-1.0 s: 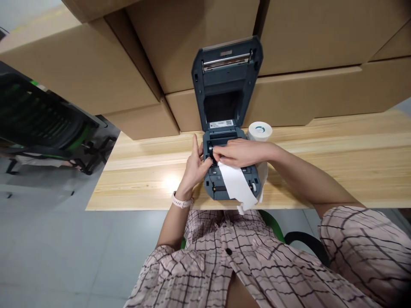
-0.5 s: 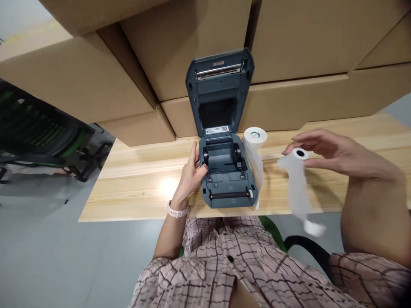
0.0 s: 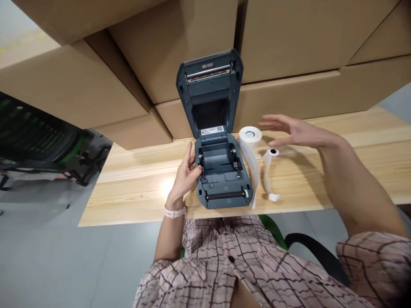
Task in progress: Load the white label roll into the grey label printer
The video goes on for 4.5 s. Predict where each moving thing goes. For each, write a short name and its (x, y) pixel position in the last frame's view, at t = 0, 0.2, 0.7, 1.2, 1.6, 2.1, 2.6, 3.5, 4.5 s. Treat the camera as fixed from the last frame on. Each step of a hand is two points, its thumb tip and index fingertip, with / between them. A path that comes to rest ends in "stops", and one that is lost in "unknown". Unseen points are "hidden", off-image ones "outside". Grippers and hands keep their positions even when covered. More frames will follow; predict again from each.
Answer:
large white label roll: (249, 141) (245, 141) (225, 157) (217, 159) (216, 158) (217, 160) (218, 159) (218, 159) hidden
grey label printer lid: (210, 92) (210, 92) (210, 92) (210, 92) (210, 92) (210, 92) (210, 92) (217, 101) (221, 165)
left hand: (203, 165)/(190, 140) (204, 165)/(189, 141) (205, 166)/(192, 141) (204, 166)/(196, 142) (204, 166)/(198, 143) (204, 165)/(199, 144) (204, 164)/(201, 147) (217, 201)/(191, 174) (205, 195)/(189, 174)
right hand: (267, 146)/(259, 121) (248, 150)/(237, 133) (223, 172)/(215, 152) (209, 175)/(208, 159) (220, 202)/(214, 176) (217, 212)/(212, 185) (216, 212)/(214, 187) (221, 113)/(216, 80) (257, 196)/(236, 175)

